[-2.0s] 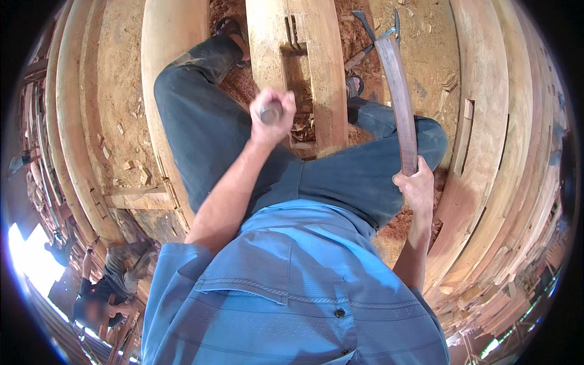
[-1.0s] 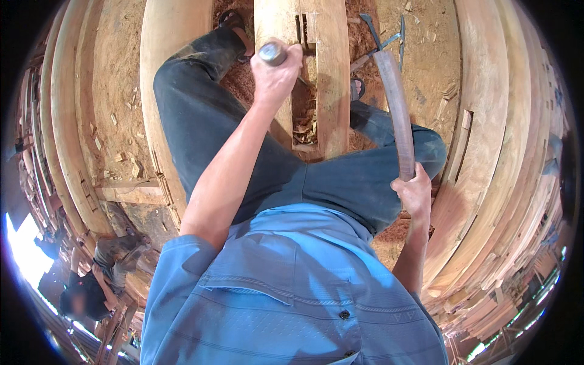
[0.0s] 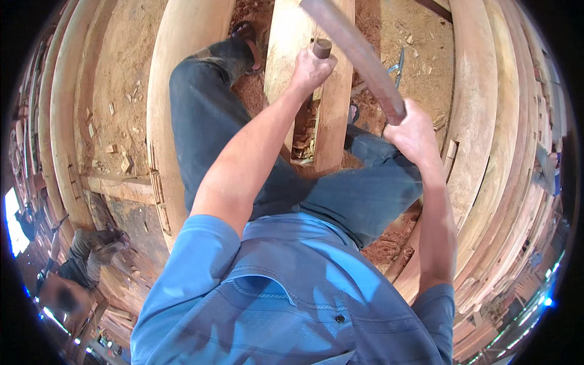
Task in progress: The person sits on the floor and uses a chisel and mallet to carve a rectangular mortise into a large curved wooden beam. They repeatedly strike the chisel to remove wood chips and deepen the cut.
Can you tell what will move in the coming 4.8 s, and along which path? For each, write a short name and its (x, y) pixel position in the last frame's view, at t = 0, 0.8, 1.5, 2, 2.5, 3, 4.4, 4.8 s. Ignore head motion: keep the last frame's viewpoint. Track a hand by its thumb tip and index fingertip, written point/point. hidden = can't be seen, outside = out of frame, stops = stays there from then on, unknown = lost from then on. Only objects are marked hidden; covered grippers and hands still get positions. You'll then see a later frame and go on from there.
narrow chisel with dark round handle: (320, 51) (296, 133) (309, 51) (308, 48) (309, 54) (309, 48) (296, 63) (308, 67)
long dark wooden mallet bar: (363, 57) (361, 93) (389, 84) (400, 76) (328, 44) (436, 16) (504, 73) (334, 60)
left hand: (332, 60)/(328, 60) (316, 122)/(309, 126) (324, 53)/(318, 56) (321, 51)/(314, 51) (323, 53)/(314, 47) (320, 53)/(316, 52) (312, 62)/(304, 67) (326, 65)/(319, 62)
right hand: (393, 125)/(401, 111) (380, 160)/(387, 146) (390, 159)/(398, 145) (399, 146)/(405, 127) (390, 100)/(392, 80) (393, 38)/(402, 30) (470, 82)/(474, 51) (396, 124)/(400, 108)

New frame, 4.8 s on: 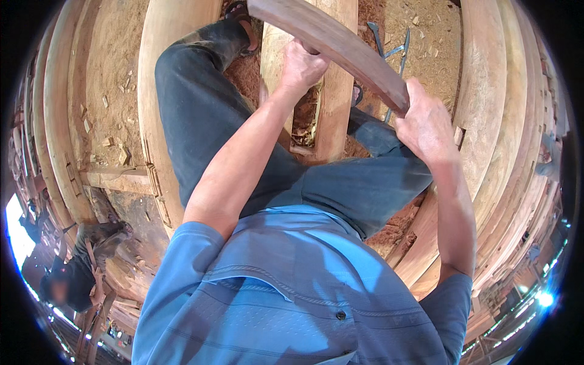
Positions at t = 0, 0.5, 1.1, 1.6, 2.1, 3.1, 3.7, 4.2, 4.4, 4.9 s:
narrow chisel with dark round handle: (310, 48) (312, 31) (293, 149) (285, 69) (311, 45) (319, 34) (312, 138) (316, 32) (320, 34) (337, 40)
long dark wooden mallet bar: (339, 42) (511, 71) (376, 101) (396, 107) (413, 76) (407, 42) (354, 75) (398, 70) (398, 69) (431, 66)
left hand: (330, 47)/(322, 43) (329, 36)/(324, 37) (313, 135)/(304, 137) (309, 61)/(301, 67) (328, 47)/(319, 48) (333, 41)/(328, 41) (331, 129)/(322, 130) (339, 38)/(329, 46) (341, 39)/(332, 45) (348, 46)/(343, 48)
right hand: (406, 116)/(410, 98) (517, 33)/(507, 23) (383, 169)/(388, 156) (390, 172)/(396, 160) (406, 161)/(413, 148) (407, 115)/(415, 89) (382, 152)/(387, 132) (399, 160)/(406, 141) (398, 161)/(406, 140) (418, 152)/(428, 128)

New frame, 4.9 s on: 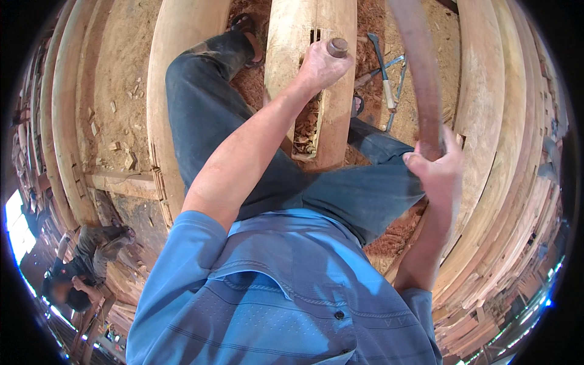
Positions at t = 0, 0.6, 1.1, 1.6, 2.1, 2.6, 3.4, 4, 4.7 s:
narrow chisel with dark round handle: (336, 50) (332, 52) (327, 43) (315, 55) (323, 52) (326, 45) (273, 96) (319, 56) (336, 60)
long dark wooden mallet bar: (423, 71) (365, 57) (537, 97) (354, 49) (345, 47) (476, 19) (391, 116) (419, 60) (355, 47)
left hand: (347, 56)/(342, 58) (346, 60)/(346, 55) (341, 49)/(336, 51) (333, 58)/(333, 54) (343, 51)/(340, 46) (344, 52)/(339, 54) (294, 85)/(288, 97) (340, 58)/(334, 63) (355, 62)/(348, 62)
right hand: (413, 154)/(423, 131) (401, 138)/(408, 116) (496, 100)/(510, 75) (398, 124)/(407, 96) (406, 114)/(409, 95) (432, 63)/(435, 67) (380, 180)/(388, 173) (407, 154)/(417, 134) (409, 121)/(416, 104)

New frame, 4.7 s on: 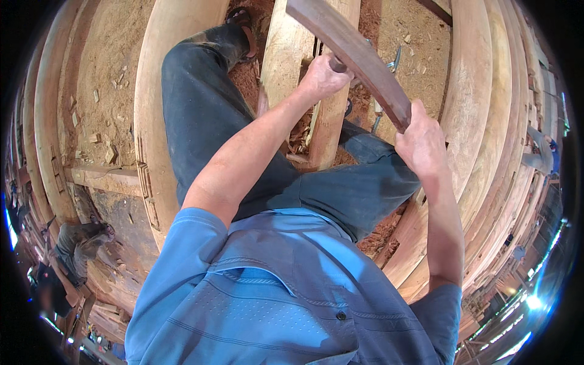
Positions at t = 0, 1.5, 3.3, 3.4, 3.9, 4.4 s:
narrow chisel with dark round handle: (337, 65) (320, 43) (273, 96) (274, 87) (335, 50) (339, 53)
long dark wooden mallet bar: (360, 55) (415, 81) (383, 135) (384, 135) (398, 105) (431, 78)
left hand: (355, 68)/(348, 67) (347, 44)/(332, 46) (300, 91)/(293, 100) (301, 81)/(295, 89) (352, 54)/(342, 54) (351, 60)/(345, 63)
right hand: (405, 129)/(412, 113) (404, 162)/(412, 144) (372, 195)/(379, 185) (373, 195)/(380, 185) (387, 181)/(395, 172) (409, 167)/(419, 148)

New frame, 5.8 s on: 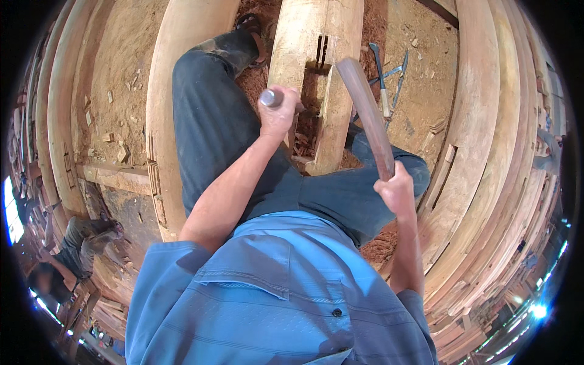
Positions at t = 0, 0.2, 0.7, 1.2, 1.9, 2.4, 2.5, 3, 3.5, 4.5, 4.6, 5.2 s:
narrow chisel with dark round handle: (273, 99) (283, 93) (309, 53) (285, 71) (281, 86) (303, 65) (320, 59) (330, 57) (298, 157) (286, 102) (276, 117) (315, 35)
long dark wooden mallet bar: (369, 117) (376, 134) (378, 123) (384, 133) (384, 138) (384, 135) (389, 128) (419, 65) (370, 140) (366, 105) (375, 125) (485, 118)
left hand: (298, 88)/(294, 95) (302, 85)/(295, 87) (325, 57)/(319, 62) (306, 67)/(299, 72) (304, 79)/(296, 84) (327, 65)/(319, 69) (341, 62)/(332, 65) (349, 61)/(341, 62) (319, 154)/(315, 149) (314, 95)/(306, 100) (304, 110)/(294, 116) (341, 33)/(330, 42)
right hand: (381, 182)/(390, 170) (379, 197)/(388, 186) (380, 193)/(388, 182) (382, 199)/(387, 190) (380, 202)/(387, 195) (382, 201)/(389, 192) (385, 197)/(392, 188) (409, 122)/(420, 111) (376, 205)/(383, 194) (390, 178)/(398, 164) (383, 192)/(391, 180) (408, 158)/(422, 146)

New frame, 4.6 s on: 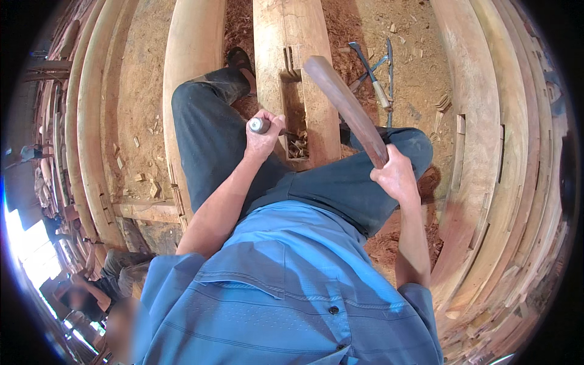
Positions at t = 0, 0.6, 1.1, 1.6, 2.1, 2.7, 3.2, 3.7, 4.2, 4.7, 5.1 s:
narrow chisel with dark round handle: (262, 126) (271, 52) (299, 39) (246, 56) (260, 54) (266, 85) (246, 64) (240, 70) (364, 73) (343, 64) (343, 64)
long dark wooden mallet bar: (350, 108) (440, 49) outside (383, 80) (411, 109) (411, 118) (411, 121) (416, 128) (446, 72) (437, 75) (425, 66)
left hand: (284, 114)/(277, 121) (289, 40)/(284, 50) (314, 35)/(310, 41) (261, 42)/(258, 52) (278, 39)/(270, 46) (285, 75)/(278, 80) (261, 42)/(255, 51) (253, 47)/(245, 54) (361, 83)/(373, 84) (352, 97)/(356, 96) (344, 102)/(342, 103)
right hand: (379, 171)/(386, 157) (376, 121)/(389, 106) (358, 68)/(368, 56) (379, 152)/(391, 136) (391, 158)/(399, 154) (390, 152)/(397, 147) (390, 154)/(398, 148) (392, 158)/(399, 153) (430, 80)/(426, 84) (437, 79)/(428, 78) (429, 69)/(416, 70)

